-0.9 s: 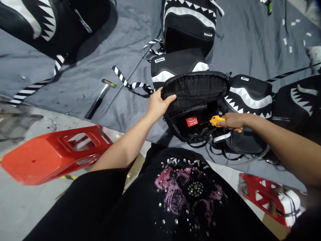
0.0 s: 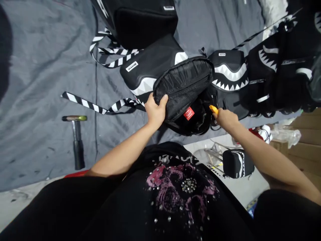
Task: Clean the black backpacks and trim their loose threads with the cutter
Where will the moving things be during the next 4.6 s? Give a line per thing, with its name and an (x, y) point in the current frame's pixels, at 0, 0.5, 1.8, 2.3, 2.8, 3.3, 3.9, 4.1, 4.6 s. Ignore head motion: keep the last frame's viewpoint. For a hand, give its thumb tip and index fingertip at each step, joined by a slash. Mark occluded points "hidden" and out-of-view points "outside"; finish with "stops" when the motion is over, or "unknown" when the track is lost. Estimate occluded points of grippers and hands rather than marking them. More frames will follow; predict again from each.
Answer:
orange thread cutter: (214, 110) (215, 128) (210, 101) hidden hidden hidden (224, 111) (220, 124) hidden
black shark-mouth backpack: (168, 84) (175, 85) (175, 100) (259, 62) (253, 80) stops
black shark-mouth backpack: (138, 19) (138, 19) (138, 19) (138, 19) (138, 19) outside (187, 53) (177, 70) (168, 88)
left hand: (166, 95)/(161, 96) (162, 97)/(158, 95) (158, 117)/(153, 113) (215, 103)/(203, 89) (208, 82)/(206, 76) (134, 22)/outside outside unknown
right hand: (211, 118)/(216, 119) (215, 127)/(213, 134) (205, 103)/(203, 103) unknown

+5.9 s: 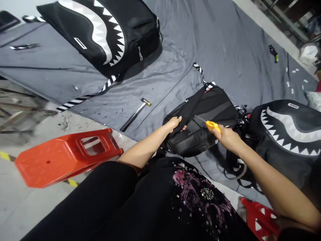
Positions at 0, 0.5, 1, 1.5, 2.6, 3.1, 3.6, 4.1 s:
orange thread cutter: (212, 127) (245, 130) (245, 155) (259, 150) (201, 173) (196, 165) (205, 162) (201, 179)
black shark-mouth backpack: (201, 122) (206, 123) (210, 129) (213, 132) (213, 133) (212, 130) (215, 134) (212, 134)
left hand: (182, 117)/(184, 120) (192, 122)/(188, 118) (205, 136)/(207, 130) (213, 142)/(212, 131) (182, 118)/(188, 127) (183, 118)/(190, 127) (180, 122)/(186, 132) (177, 120)/(185, 132)
right hand: (213, 128)/(216, 128) (245, 130)/(247, 133) (247, 155)/(246, 156) (257, 155)/(257, 154) (198, 178)/(200, 179) (195, 169)/(197, 171) (202, 164)/(203, 167) (198, 185)/(197, 185)

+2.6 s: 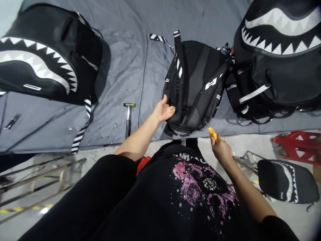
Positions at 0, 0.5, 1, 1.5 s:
orange thread cutter: (212, 133) (205, 130) (213, 122) (216, 138)
right hand: (211, 138)/(215, 139) (206, 133)/(209, 134) (210, 126)/(214, 128) (215, 144)/(216, 145)

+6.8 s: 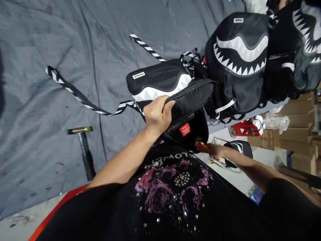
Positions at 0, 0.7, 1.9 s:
orange thread cutter: (202, 147) (194, 119) (193, 120)
black shark-mouth backpack: (171, 100) (188, 105) (185, 104)
left hand: (173, 102)/(172, 101) (181, 103)/(176, 102) (189, 105)/(184, 103)
right hand: (201, 149)/(203, 150) (186, 126)/(188, 122) (192, 122)/(194, 121)

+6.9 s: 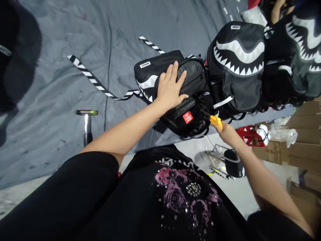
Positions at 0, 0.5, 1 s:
orange thread cutter: (216, 123) (220, 134) (207, 125)
black shark-mouth backpack: (173, 90) (179, 101) (179, 99)
left hand: (190, 97)/(185, 72) (171, 121)/(164, 111) (163, 109)/(151, 101)
right hand: (213, 126)/(214, 126) (213, 135)/(214, 136) (201, 130)/(202, 129)

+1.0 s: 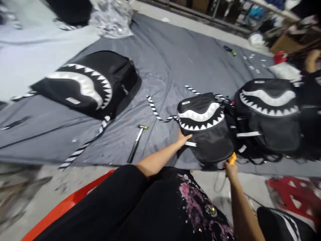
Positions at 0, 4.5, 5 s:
orange thread cutter: (232, 159) (258, 179) (258, 179)
black shark-mouth backpack: (207, 129) outside outside
right hand: (225, 164)/(226, 163) outside outside

